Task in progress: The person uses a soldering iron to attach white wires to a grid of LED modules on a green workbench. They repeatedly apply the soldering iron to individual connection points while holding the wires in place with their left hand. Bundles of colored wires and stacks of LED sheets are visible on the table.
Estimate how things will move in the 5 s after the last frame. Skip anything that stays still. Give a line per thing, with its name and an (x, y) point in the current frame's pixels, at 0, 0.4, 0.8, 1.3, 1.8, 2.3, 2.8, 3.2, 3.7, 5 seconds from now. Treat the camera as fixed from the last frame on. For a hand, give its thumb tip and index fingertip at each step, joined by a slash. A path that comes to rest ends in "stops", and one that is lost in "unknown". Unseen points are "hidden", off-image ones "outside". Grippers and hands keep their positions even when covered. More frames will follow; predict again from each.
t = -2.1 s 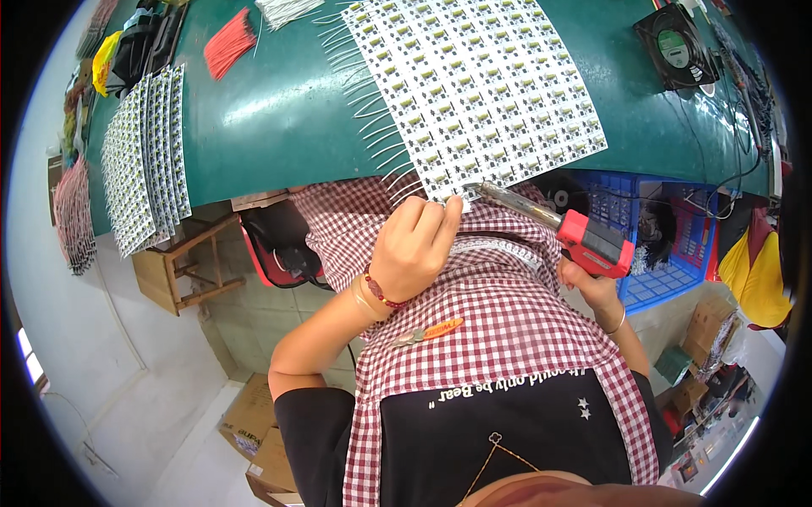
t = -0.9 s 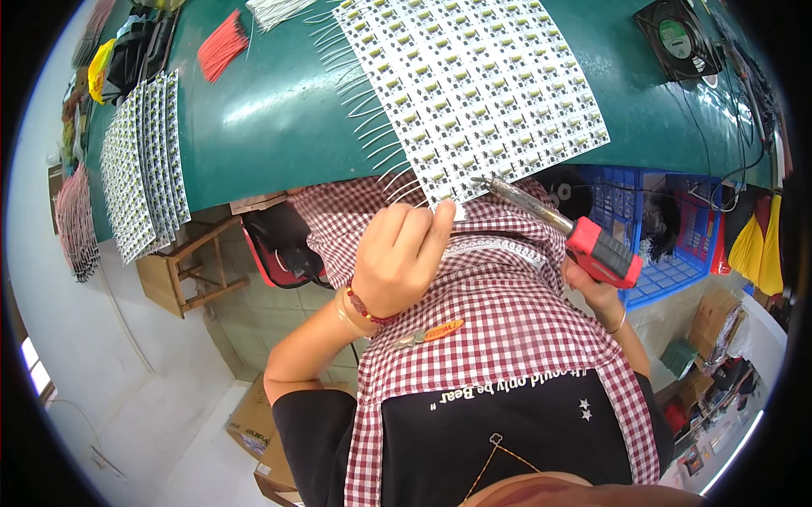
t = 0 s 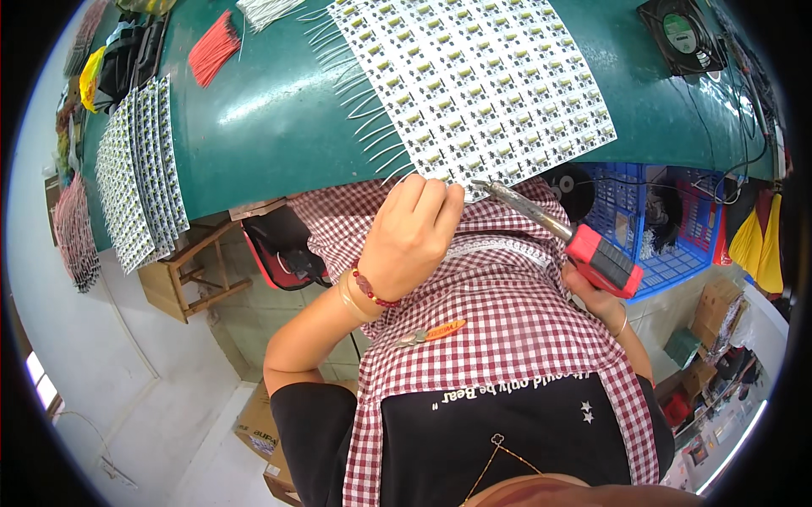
red and black soldering gun: (584, 245) (584, 248) (589, 241) (574, 249) (582, 248) (593, 218) (575, 228) (567, 237) (573, 234) (578, 234)
small bunch of white wires: (462, 188) (462, 186) (457, 185) (458, 186) (456, 184) (432, 182) (455, 173) (454, 172) (453, 171) (441, 178)
left hand: (439, 212)/(456, 185) (437, 212)/(456, 186) (435, 213)/(452, 185) (435, 215)/(451, 185) (436, 212)/(450, 184) (419, 200)/(429, 179) (431, 202)/(450, 174) (437, 200)/(451, 171) (439, 200)/(452, 169) (431, 209)/(446, 178)
right hand: (558, 282)/(564, 268) (559, 283)/(564, 267) (560, 280)/(563, 276) (553, 283)/(559, 269) (555, 284)/(560, 275) (578, 268)/(569, 225) (557, 270)/(556, 267) (546, 279)/(550, 269) (547, 279)/(553, 271) (552, 277)/(558, 272)

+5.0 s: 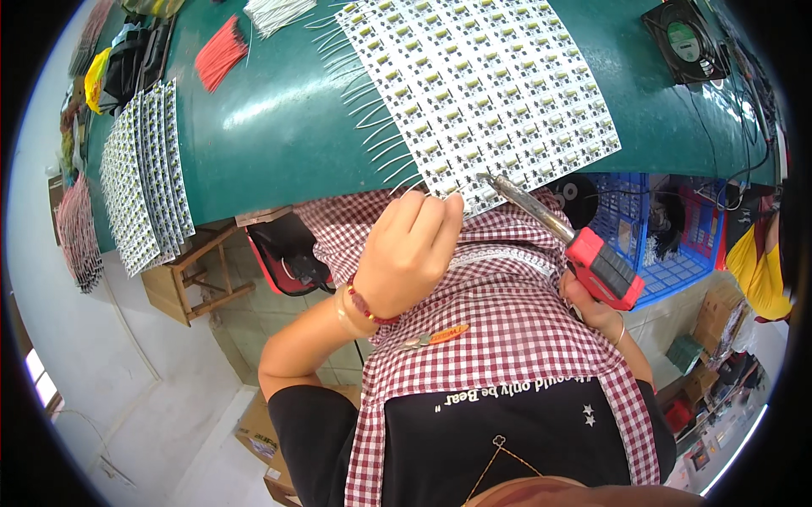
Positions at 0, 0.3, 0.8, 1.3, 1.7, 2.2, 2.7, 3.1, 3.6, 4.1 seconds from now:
red and black soldering gun: (585, 248) (579, 245) (575, 250) (576, 252) (592, 247) (587, 237) (576, 235) (581, 238) (579, 236) (590, 229)
small bunch of white wires: (450, 195) (451, 174) (460, 175) (462, 175) (461, 173) (459, 180) (459, 171) stops
left hand: (439, 226)/(456, 195) (432, 202)/(453, 175) (438, 197)/(458, 174) (441, 195)/(459, 174) (441, 196)/(458, 174) (427, 199)/(447, 175) (439, 197)/(454, 168) (447, 191)/(457, 167) (446, 197)/(457, 167) (442, 197)/(453, 169)
right hand: (558, 291)/(564, 286) (555, 292)/(560, 284) (554, 289)/(560, 280) (552, 296)/(557, 285) (558, 293)/(561, 292) (559, 283)/(559, 280) (553, 281)/(556, 267) (555, 288)/(559, 275) (556, 284)/(559, 268) (565, 276)/(563, 260)

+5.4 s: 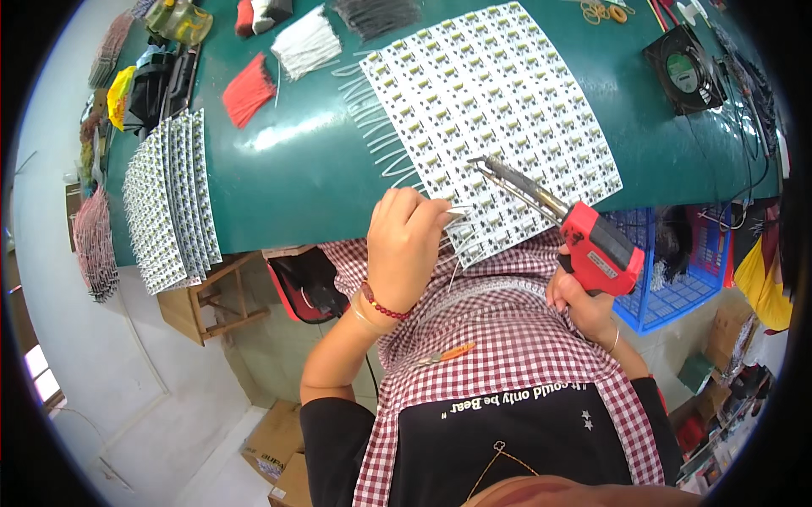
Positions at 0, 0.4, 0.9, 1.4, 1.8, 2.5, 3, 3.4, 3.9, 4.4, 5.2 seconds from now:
red and black soldering gun: (580, 223) (558, 198) (518, 215) (478, 205) (487, 203) (589, 252) (585, 267) (591, 272) (583, 276) stops
small bunch of white wires: (455, 212) (505, 253) (495, 258) (476, 260) (477, 257) (461, 210) (458, 214) (466, 212) (466, 206) stops
left hand: (440, 214)/(441, 207) (494, 254)/(497, 244) (488, 267)/(491, 257) (474, 264)/(473, 261) (461, 257)/(464, 251) (439, 223)/(456, 207) (433, 222)/(450, 206) (452, 225)/(460, 224) (452, 234)/(461, 226) (459, 240)/(466, 224) (460, 240)/(466, 224)
right hand: (558, 275)/(559, 243) (525, 267)/(526, 248) (504, 272)/(512, 239) (492, 277)/(506, 221) (498, 271)/(512, 224) (581, 293)/(578, 305) (566, 315)/(566, 300) (568, 318)/(568, 312) (560, 321)/(563, 306) stops

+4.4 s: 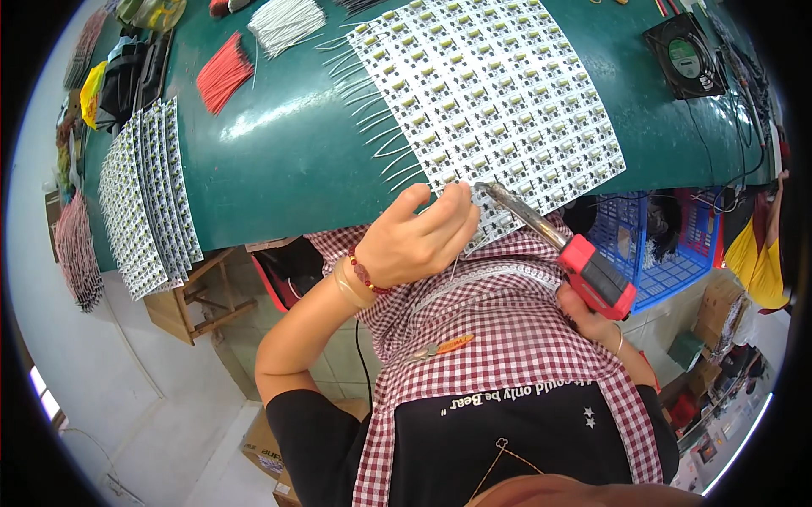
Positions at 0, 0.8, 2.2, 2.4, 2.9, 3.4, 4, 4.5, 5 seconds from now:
red and black soldering gun: (577, 253) (575, 252) (571, 238) (580, 234) (583, 230) (568, 234) (578, 231) (593, 230) (581, 217)
small bunch of white wires: (467, 185) (467, 184) (462, 180) (462, 179) (457, 182) (455, 171) (459, 168) (457, 168) (454, 173)
left hand: (456, 222)/(464, 205) (457, 222)/(463, 205) (444, 206)/(458, 179) (444, 206)/(458, 179) (436, 209)/(452, 182) (431, 193)/(452, 175) (434, 193)/(450, 175) (434, 193)/(450, 175) (430, 184)/(442, 164)
right hand: (554, 302)/(558, 291) (554, 300)/(560, 288) (556, 281)/(555, 265) (559, 283)/(559, 267) (563, 282)/(560, 271) (553, 281)/(554, 264) (558, 285)/(557, 274) (567, 284)/(563, 284) (567, 272)/(559, 234)

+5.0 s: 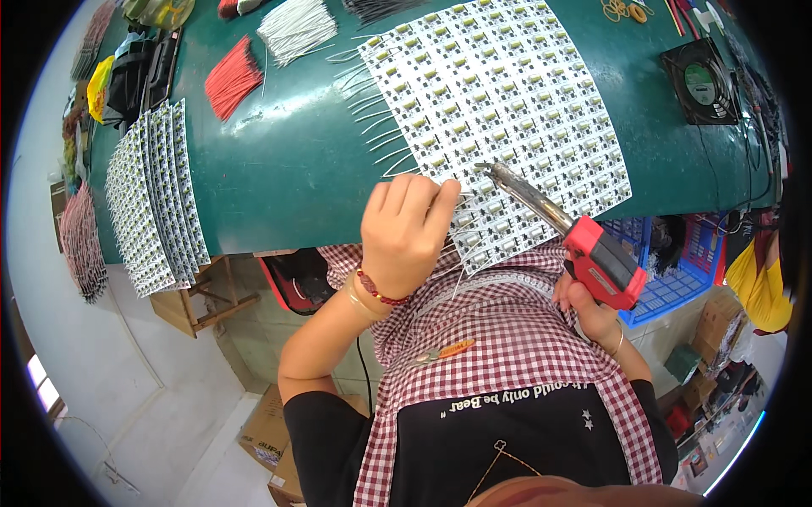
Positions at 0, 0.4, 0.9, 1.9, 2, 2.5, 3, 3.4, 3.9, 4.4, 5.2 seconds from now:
red and black soldering gun: (584, 237) (573, 242) (583, 248) (587, 241) (579, 238) (570, 248) (576, 248) (582, 246) (570, 248) (584, 243) (578, 225)
small bunch of white wires: (462, 191) (462, 181) (463, 182) (459, 189) (456, 175) (461, 175) (461, 174) (461, 173) (456, 177) stops
left hand: (438, 201)/(451, 183) (443, 204)/(459, 181) (446, 207)/(458, 184) (436, 203)/(454, 181) (433, 198)/(452, 177) (434, 194)/(455, 176) (435, 193)/(455, 178) (438, 194)/(453, 176) (430, 194)/(448, 178) (431, 194)/(447, 178) (429, 187)/(445, 168)
right hand: (567, 290)/(561, 251) (559, 288)/(557, 291) (558, 299)/(558, 283) (568, 288)/(559, 283) (566, 285)/(558, 287) (551, 296)/(551, 282) (553, 298)/(551, 281) (558, 294)/(556, 272) (551, 297)/(552, 284) (561, 295)/(555, 286) (567, 286)/(562, 244)

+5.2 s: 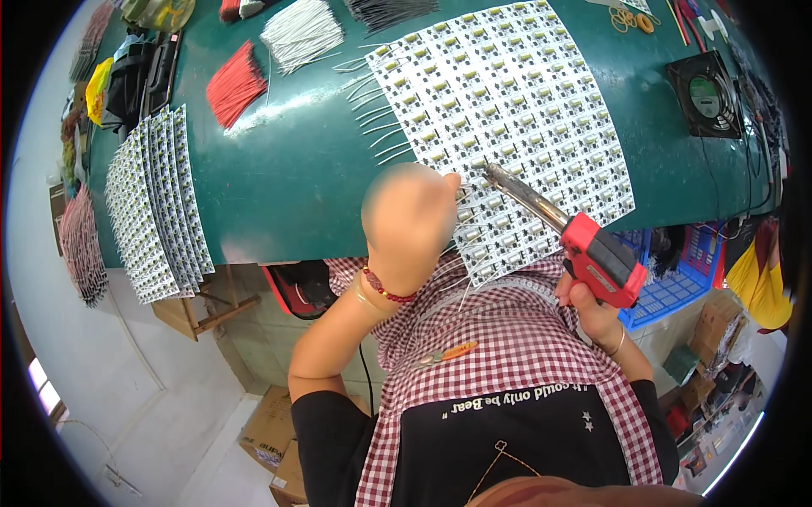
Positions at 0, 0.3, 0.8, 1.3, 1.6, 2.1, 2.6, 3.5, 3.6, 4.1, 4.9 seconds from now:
small bunch of white wires: (461, 186) (460, 185) (463, 181) (464, 180) (464, 180) (455, 191) (459, 170) stops
left hand: (434, 196)/(450, 178) (437, 200)/(454, 180) (441, 204)/(456, 183) (443, 203)/(456, 183) (444, 204)/(457, 184) (433, 203)/(448, 188) (432, 184)/(450, 173) (435, 182)/(451, 174) stops
right hand: (568, 293)/(563, 251) (566, 292)/(563, 252) (561, 291)/(558, 275) (557, 293)/(556, 278) (563, 295)/(559, 275) (566, 291)/(560, 273) (563, 291)/(560, 261) (565, 291)/(561, 281) (562, 294)/(558, 275) (561, 285)/(557, 265) (556, 291)/(554, 262)

